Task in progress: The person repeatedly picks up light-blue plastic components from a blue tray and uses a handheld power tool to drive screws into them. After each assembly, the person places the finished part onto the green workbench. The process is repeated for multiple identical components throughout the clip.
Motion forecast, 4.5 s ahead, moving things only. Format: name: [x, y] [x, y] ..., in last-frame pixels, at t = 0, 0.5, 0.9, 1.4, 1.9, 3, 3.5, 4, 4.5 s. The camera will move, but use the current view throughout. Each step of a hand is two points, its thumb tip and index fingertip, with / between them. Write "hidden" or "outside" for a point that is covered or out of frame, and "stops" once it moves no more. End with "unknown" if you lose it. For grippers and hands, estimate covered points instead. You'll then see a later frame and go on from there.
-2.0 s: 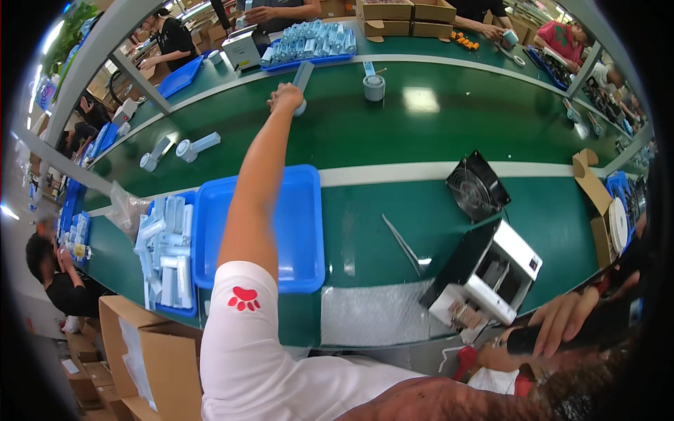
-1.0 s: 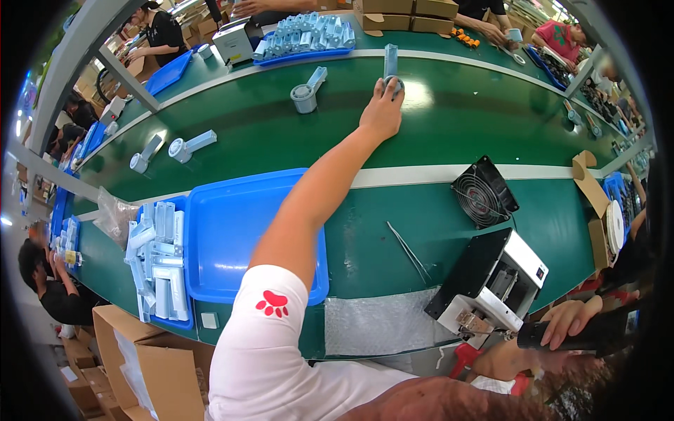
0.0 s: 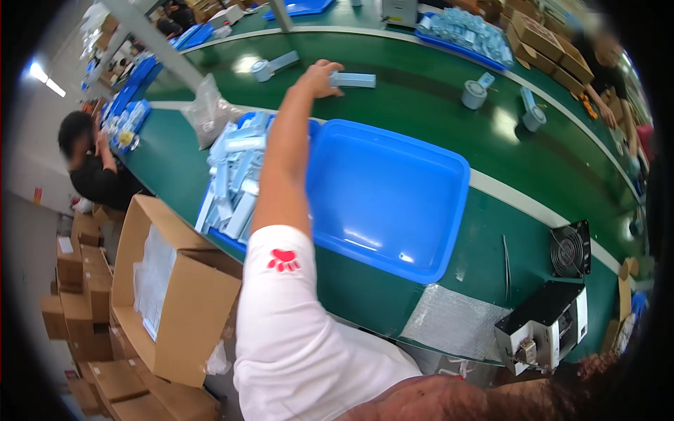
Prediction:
black electric screwdriver: [587, 392] [578, 405] hidden [573, 404] [561, 386] [555, 364] [559, 366] [600, 348] [599, 371]
light-blue plastic component: [344, 80] [432, 100] [501, 329] [492, 343] [491, 342] [478, 327] [480, 337] [474, 321] [473, 326]
left hand: [339, 94]/[343, 70] [409, 92]/[407, 89] [479, 290]/[485, 281] [473, 310]/[488, 302] [475, 309]/[488, 302] [448, 304]/[462, 296] [456, 306]/[468, 299] [444, 286]/[458, 280] [445, 293]/[457, 290]

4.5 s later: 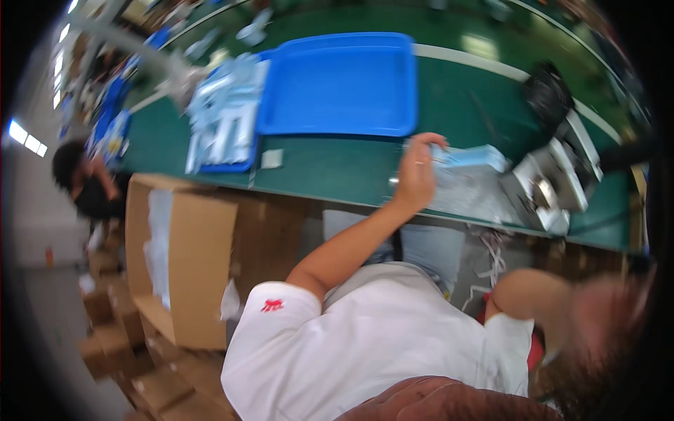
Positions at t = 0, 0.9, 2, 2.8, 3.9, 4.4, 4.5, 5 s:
black electric screwdriver: [627, 155] [627, 155] [621, 182] [574, 166] [578, 163] [625, 203] [634, 214] [618, 182]
light-blue plastic component: [461, 158] [458, 155] [469, 158] [471, 163] [474, 163] [472, 154] [465, 147] [466, 156]
left hand: [424, 145]/[438, 145] [418, 145]/[433, 139] [427, 144]/[438, 139] [434, 152]/[448, 147] [438, 151]/[450, 145] [449, 159]/[447, 144] [440, 154]/[440, 144] [433, 152]/[442, 147]
right hand: [629, 212]/[632, 199] [491, 144]/[495, 135] unknown

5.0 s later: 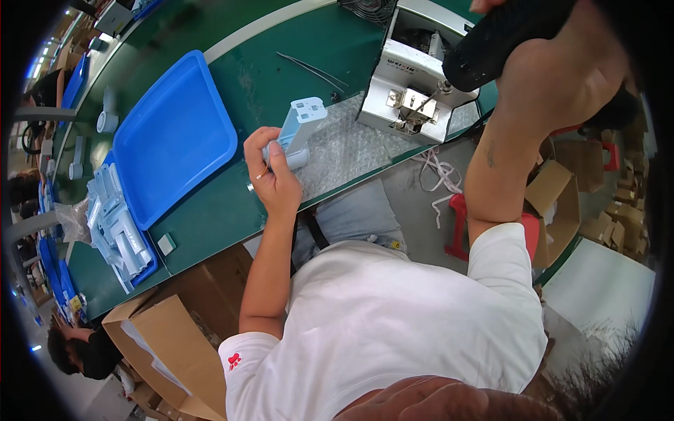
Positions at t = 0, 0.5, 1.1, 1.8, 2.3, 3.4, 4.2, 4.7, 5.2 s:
black electric screwdriver: [505, 37] [467, 77] [424, 63] [458, 43] [549, 55] [555, 91] [508, 60] [460, 69] [462, 74]
light-blue plastic component: [297, 129] [308, 137] [308, 139] [310, 133] [177, 3] [164, 8] hidden hidden hidden
light-blue plastic component: [107, 112] [107, 112] [107, 112] [107, 112] [107, 112] [119, 70] [327, 130] [360, 148] [360, 150]
left hand: [272, 145]/[278, 133] [289, 149]/[293, 136] [292, 148]/[295, 135] [297, 146]/[293, 132] [176, 14]/[169, 18] [125, 76]/[113, 85] [308, 153]/[308, 137] [324, 164]/[329, 146] [328, 164]/[330, 147]

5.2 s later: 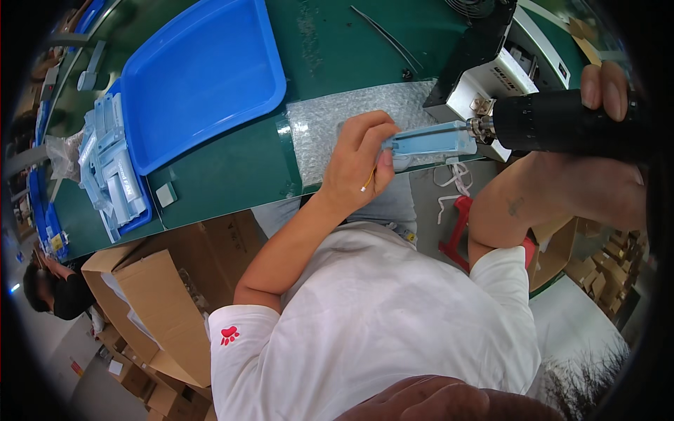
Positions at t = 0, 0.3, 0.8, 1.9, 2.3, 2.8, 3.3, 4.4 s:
black electric screwdriver: [563, 122] [563, 131] [615, 154] [582, 145] [552, 102] [546, 119] [604, 159] [619, 162]
light-blue plastic component: [423, 142] [427, 143] [395, 116] [398, 113] [403, 118] [402, 123] [387, 107] [384, 106]
left hand: [386, 147]/[393, 129] [388, 154]/[395, 133] [363, 134]/[365, 111] [360, 121]/[369, 106] [361, 122]/[372, 105] [358, 125]/[371, 108] [356, 122]/[363, 102] [351, 120]/[361, 101]

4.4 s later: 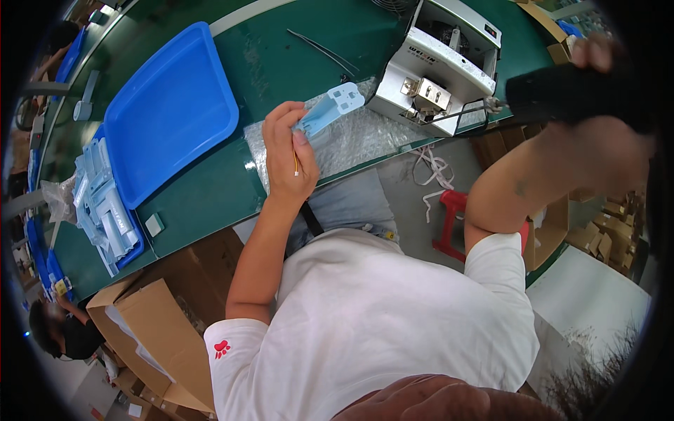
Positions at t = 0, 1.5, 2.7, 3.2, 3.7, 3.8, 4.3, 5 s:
black electric screwdriver: [569, 95] [469, 54] [444, 27] [535, 70] [533, 75] [515, 61] [537, 75] [545, 50]
light-blue plastic component: [326, 113] [334, 115] [338, 105] [286, 56] outside outside outside outside
light-blue plastic component: [85, 98] [85, 98] [85, 98] [85, 98] [85, 98] [85, 98] [98, 76] [104, 44]
left hand: [296, 130]/[303, 112] [306, 131]/[311, 113] [322, 126]/[317, 109] [266, 75]/[271, 66] outside outside [113, 70]/[100, 58] [104, 56]/[107, 60]

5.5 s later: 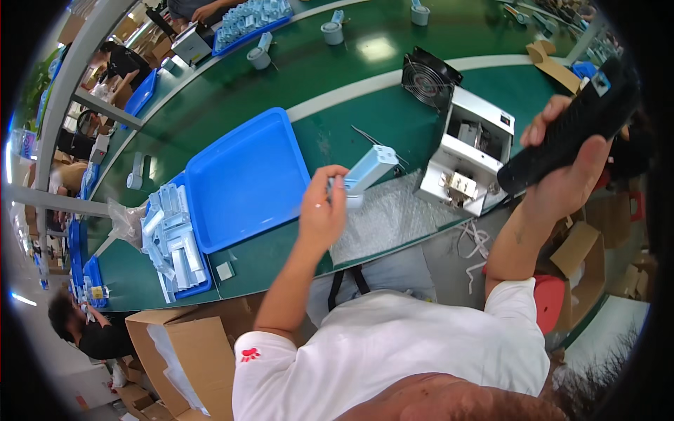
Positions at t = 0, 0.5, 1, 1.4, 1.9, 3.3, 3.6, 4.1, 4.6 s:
black electric screwdriver: [563, 132] [524, 151] [525, 174] [526, 166] [455, 165] [530, 166] [539, 167] [509, 165] [518, 170]
light-blue plastic component: [363, 174] [385, 206] [389, 208] [390, 210] [390, 211] [389, 205] [382, 204] stops
left hand: [336, 177]/[340, 172] [363, 210]/[368, 202] [363, 212]/[369, 202] [364, 213]/[371, 204] [365, 212]/[372, 203] [369, 207]/[374, 197] [357, 210]/[366, 200] stops
right hand: [605, 143]/[575, 92] [598, 121]/[574, 81] [623, 169]/[549, 117] [593, 160]/[551, 97] [544, 165]/[499, 95] [599, 135]/[571, 96] [621, 155]/[590, 106] [588, 134]/[559, 91] [602, 177]/[575, 121]

